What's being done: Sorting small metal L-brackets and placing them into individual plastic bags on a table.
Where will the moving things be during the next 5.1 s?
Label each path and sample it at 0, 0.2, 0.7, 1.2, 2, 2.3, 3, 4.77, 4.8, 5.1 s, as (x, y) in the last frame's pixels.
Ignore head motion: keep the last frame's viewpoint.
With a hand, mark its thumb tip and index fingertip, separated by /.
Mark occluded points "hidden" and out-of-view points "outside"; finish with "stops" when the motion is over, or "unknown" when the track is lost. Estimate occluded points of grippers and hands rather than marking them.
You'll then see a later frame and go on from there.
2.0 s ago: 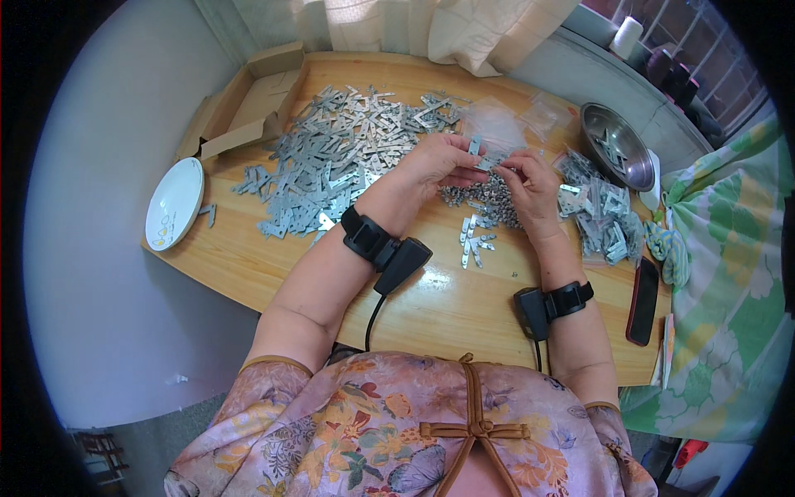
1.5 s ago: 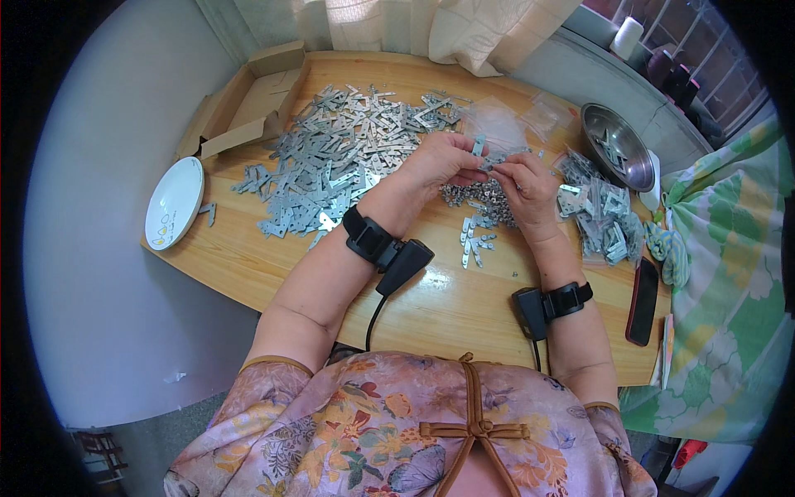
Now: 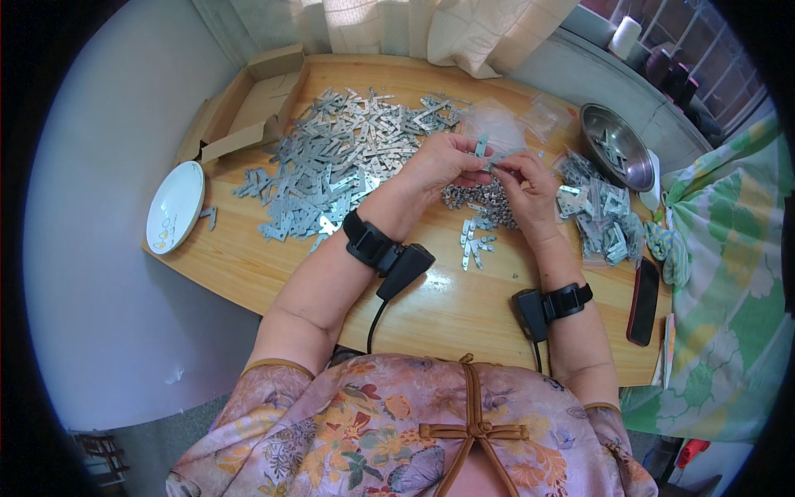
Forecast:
metal L-bracket: (482, 153) (486, 152) (490, 149) (503, 156) (502, 154) (497, 151) (502, 153) (494, 160) (494, 160) hidden
left hand: (487, 162)/(492, 153) (488, 159)/(494, 150) (493, 159)/(500, 146) (503, 172)/(515, 154) (497, 170)/(512, 153) (497, 162)/(506, 139) (498, 160)/(504, 155) (490, 161)/(486, 162) (490, 161)/(486, 163) (494, 154)/(489, 154)
right hand: (498, 172)/(503, 169) (501, 169)/(508, 162) (503, 164)/(508, 152) (521, 153)/(524, 145) (516, 157)/(513, 163) (520, 156)/(513, 152) (516, 158)/(515, 150) (502, 165)/(520, 140) (503, 165)/(521, 141) (493, 173)/(511, 130)

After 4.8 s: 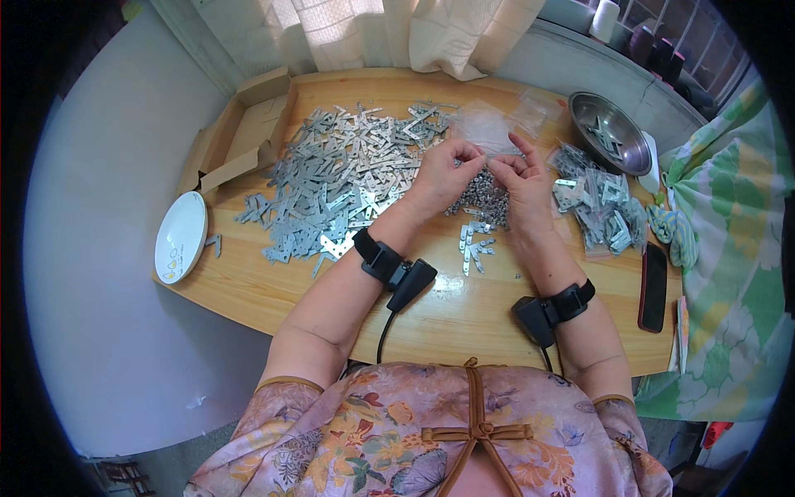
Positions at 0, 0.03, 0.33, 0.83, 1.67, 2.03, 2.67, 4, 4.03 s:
metal L-bracket: (484, 159) (484, 159) hidden hidden hidden hidden (492, 173) (463, 167) (463, 167)
left hand: (480, 160)/(477, 162) (481, 161)/(477, 163) (483, 153)/(479, 153) (488, 175)/(481, 162) (474, 146)/(471, 148) (469, 149)/(468, 151) (486, 167)/(490, 174) (485, 179)/(492, 169) (485, 179)/(493, 169)
right hand: (492, 164)/(508, 136) (493, 163)/(509, 136) (484, 173)/(497, 127) (481, 180)/(497, 121) (484, 175)/(504, 127) (488, 171)/(504, 130) (499, 158)/(511, 130) (494, 168)/(499, 161) (494, 168)/(500, 162)

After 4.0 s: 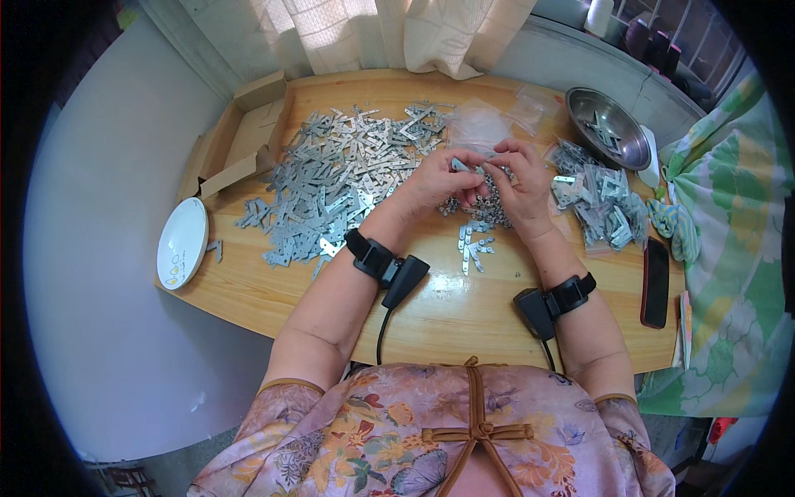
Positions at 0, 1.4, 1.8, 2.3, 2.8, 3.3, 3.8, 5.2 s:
metal L-bracket: (461, 166) (460, 219) (450, 218) (452, 233) stops
left hand: (483, 178)/(490, 168) (458, 242)/(455, 233) (449, 240)/(455, 222) (444, 237)/(453, 213) (361, 171)/(357, 167) (343, 155)/(346, 143) (352, 150)/(339, 147) (367, 132)/(362, 130)
right hand: (492, 167)/(497, 160) (482, 174)/(483, 170) (481, 180)/(482, 178) (482, 180)/(486, 177) (481, 181)/(482, 175) stops

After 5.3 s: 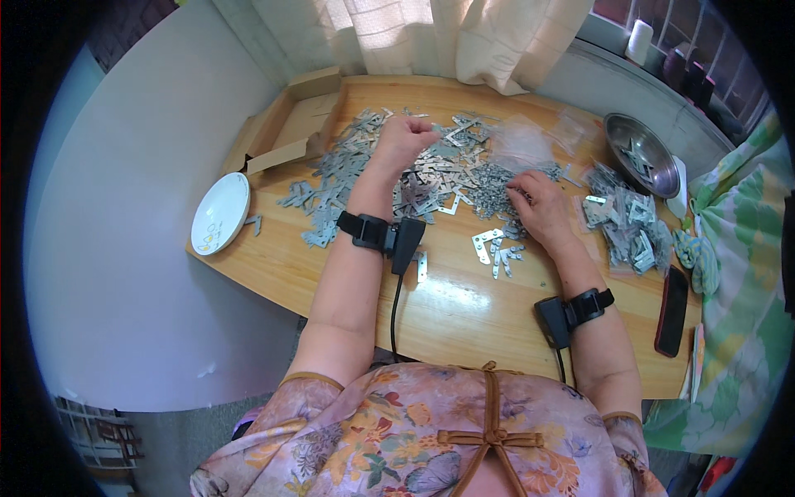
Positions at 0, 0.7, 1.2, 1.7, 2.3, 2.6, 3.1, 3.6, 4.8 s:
metal L-bracket: (435, 129) (497, 158) (496, 170) (497, 174) stops
left hand: (436, 137)/(431, 135) (496, 156)/(498, 163) (494, 166)/(497, 171) (497, 168)/(502, 169) (500, 176)/(509, 176) (502, 179)/(507, 188) (501, 179)/(504, 190) (503, 173)/(511, 185) (501, 171)/(508, 185)
right hand: (514, 192)/(515, 188) (524, 178)/(521, 184) (521, 209)/(521, 206) (521, 194)/(520, 191) (523, 179)/(522, 175) (521, 183)/(519, 176) stops

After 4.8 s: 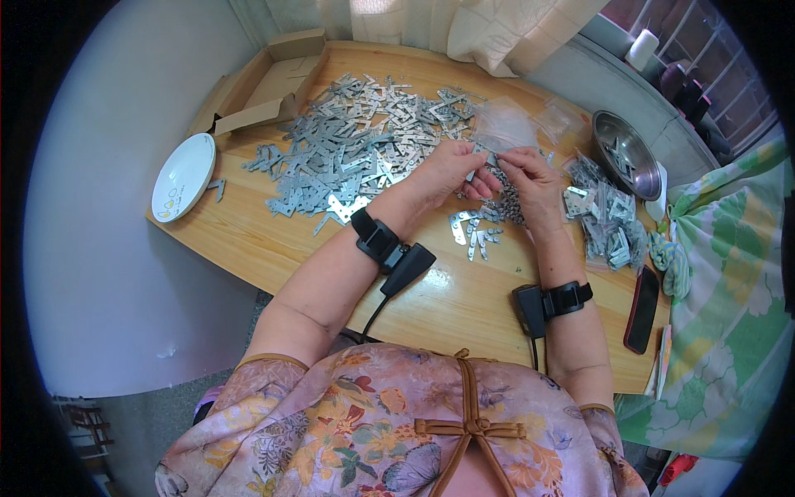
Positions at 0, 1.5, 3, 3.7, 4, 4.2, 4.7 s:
metal L-bracket: (482, 157) (493, 154) (506, 155) (490, 154) (485, 154) stops
left hand: (487, 151)/(493, 167) (493, 158)/(500, 170) (504, 173)/(516, 147) (490, 152)/(490, 167) (488, 154)/(482, 170) stops
right hand: (504, 165)/(501, 156) (508, 161)/(512, 156) (522, 150)/(521, 154) (513, 154)/(513, 153) (508, 158)/(506, 157) (499, 165)/(499, 162) (496, 172)/(497, 165)

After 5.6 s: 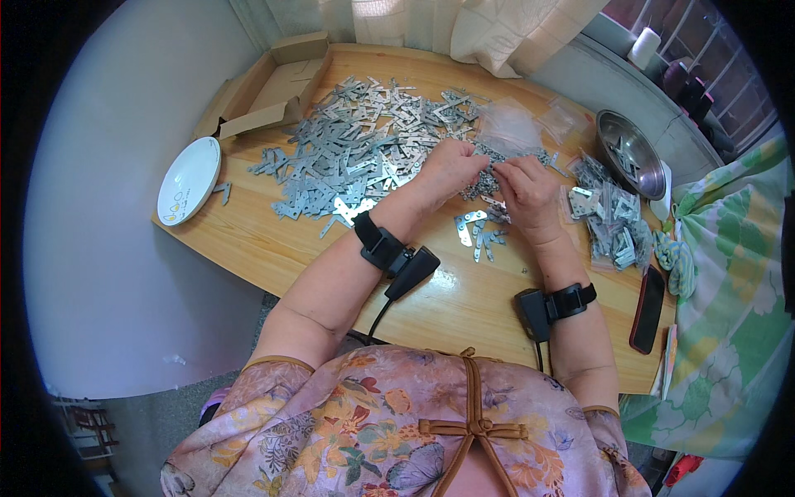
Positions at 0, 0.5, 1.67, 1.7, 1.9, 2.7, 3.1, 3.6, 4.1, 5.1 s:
metal L-bracket: (486, 157) (488, 157) (507, 161) (508, 160) (508, 156) (503, 157) (502, 156) (500, 161) (492, 150) (484, 159)
left hand: (488, 160)/(483, 174) (488, 162)/(482, 178) (510, 175)/(521, 159) (510, 175)/(521, 158) (508, 173)/(519, 149) (502, 169)/(510, 151) (500, 165)/(509, 150) (501, 167)/(509, 155) (489, 144)/(483, 163) (491, 158)/(481, 173)
right hand: (501, 173)/(502, 168) (501, 174)/(502, 171) (521, 157)/(518, 158) (521, 157)/(518, 157) (521, 152)/(519, 154) (519, 152)/(506, 169) (517, 151)/(506, 167) (517, 154)/(508, 164) (512, 152)/(503, 170) (496, 176)/(499, 170)

